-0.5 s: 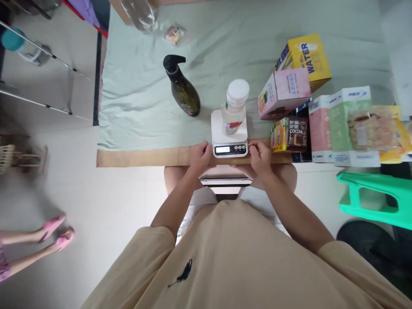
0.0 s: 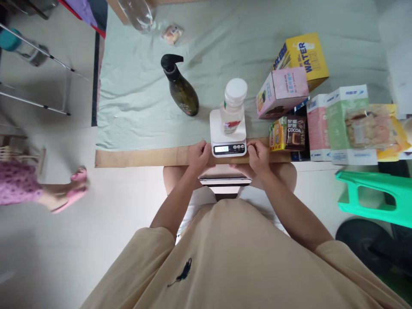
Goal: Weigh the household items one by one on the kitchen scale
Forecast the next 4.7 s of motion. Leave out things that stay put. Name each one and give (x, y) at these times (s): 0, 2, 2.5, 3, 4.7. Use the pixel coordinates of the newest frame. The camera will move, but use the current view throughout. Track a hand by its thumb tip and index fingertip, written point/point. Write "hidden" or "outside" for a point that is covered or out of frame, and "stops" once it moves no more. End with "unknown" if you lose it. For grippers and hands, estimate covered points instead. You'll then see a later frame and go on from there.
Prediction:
clear water bottle with white cap: (232, 107) (268, 117) (275, 117) (280, 113) (280, 113)
dark green pump bottle: (182, 89) (182, 89) (182, 89) (182, 89) (232, 110)
left hand: (208, 144)/(202, 154) (258, 118)/(265, 112) (265, 108)/(277, 112) (200, 115)/(208, 111) (213, 117)/(218, 107)

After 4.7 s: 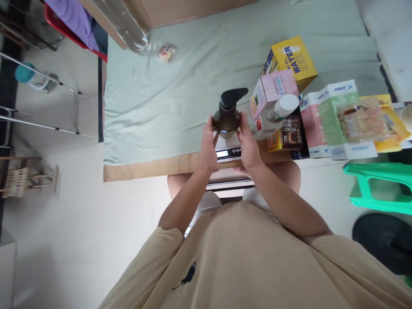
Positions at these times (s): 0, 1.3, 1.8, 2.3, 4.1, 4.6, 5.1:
dark green pump bottle: (227, 117) (228, 112) (228, 112) (228, 112) (348, 55) (350, 57) (352, 60)
left hand: (209, 126)/(214, 115) (203, 149)/(199, 162) (203, 148)/(200, 161) (209, 137)/(210, 123) outside (217, 85)/(214, 94) (191, 153)/(191, 163)
right hand: (236, 135)/(239, 111) (249, 152)/(245, 159) (247, 153)/(244, 159) (237, 137)/(237, 119) (388, 1)/outside unknown

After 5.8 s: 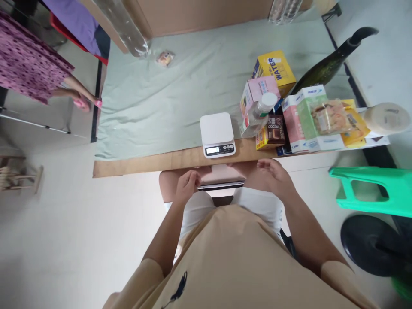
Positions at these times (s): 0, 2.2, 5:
clear water bottle with white cap: (257, 115) (215, 110) (113, 155)
left hand: (199, 171)/(200, 178) (197, 117)/(204, 116) (91, 161)/(120, 149)
right hand: (258, 169)/(256, 163) (233, 121)/(227, 112) unknown

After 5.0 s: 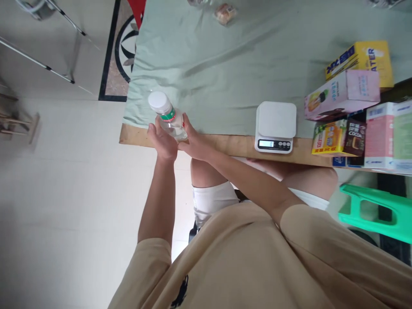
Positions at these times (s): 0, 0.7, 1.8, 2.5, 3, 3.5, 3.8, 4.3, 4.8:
brown cocoa snack packet: (355, 137) (355, 137) (335, 127) (277, 116) (276, 118) (276, 118) (276, 118) (277, 117) (264, 118)
left hand: (148, 120)/(172, 113) (276, 155)/(273, 157) (338, 155)/(336, 132) (290, 130)/(281, 124) (253, 129)/(240, 143) (242, 137)/(236, 146) (241, 137)/(236, 146) (284, 129)/(280, 124) (275, 130)/(269, 125)

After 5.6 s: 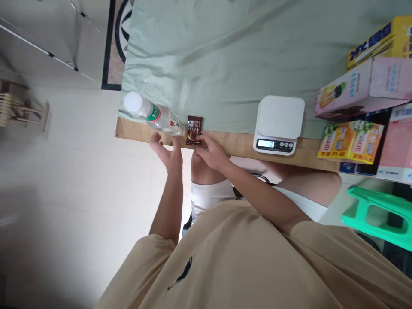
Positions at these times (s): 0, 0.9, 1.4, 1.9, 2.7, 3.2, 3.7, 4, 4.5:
yellow-orange soap pack: (351, 142) (351, 142) (351, 142) (351, 142) (349, 137) (341, 127) (292, 109) (291, 109) (286, 109)
left hand: (177, 138)/(162, 132) (177, 131)/(162, 126) (173, 134)/(154, 125) (267, 169)/(264, 151) (350, 150)/(343, 129) (347, 163)/(337, 119) (292, 127)/(294, 101) (282, 129)/(280, 109) (242, 129)/(230, 143)
right hand: (196, 149)/(193, 140) (188, 151)/(185, 143) (193, 153)/(189, 145) (332, 175)/(332, 169) (333, 158)/(351, 142) (331, 160)/(353, 130) (295, 135)/(302, 106) (306, 136)/(303, 118) (327, 145)/(316, 152)

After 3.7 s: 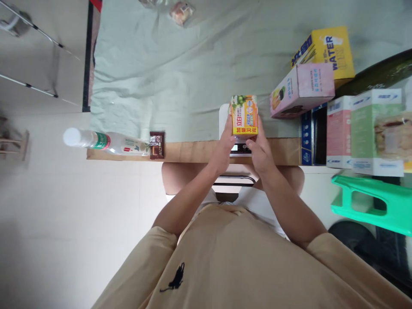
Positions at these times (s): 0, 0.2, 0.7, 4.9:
left hand: (234, 135)/(238, 110) (225, 137)/(229, 118) (199, 140)/(195, 153) (164, 148)/(146, 135)
right hand: (243, 140)/(246, 114) (253, 140)/(251, 124) (281, 144)/(275, 151) (151, 106)/(153, 102)

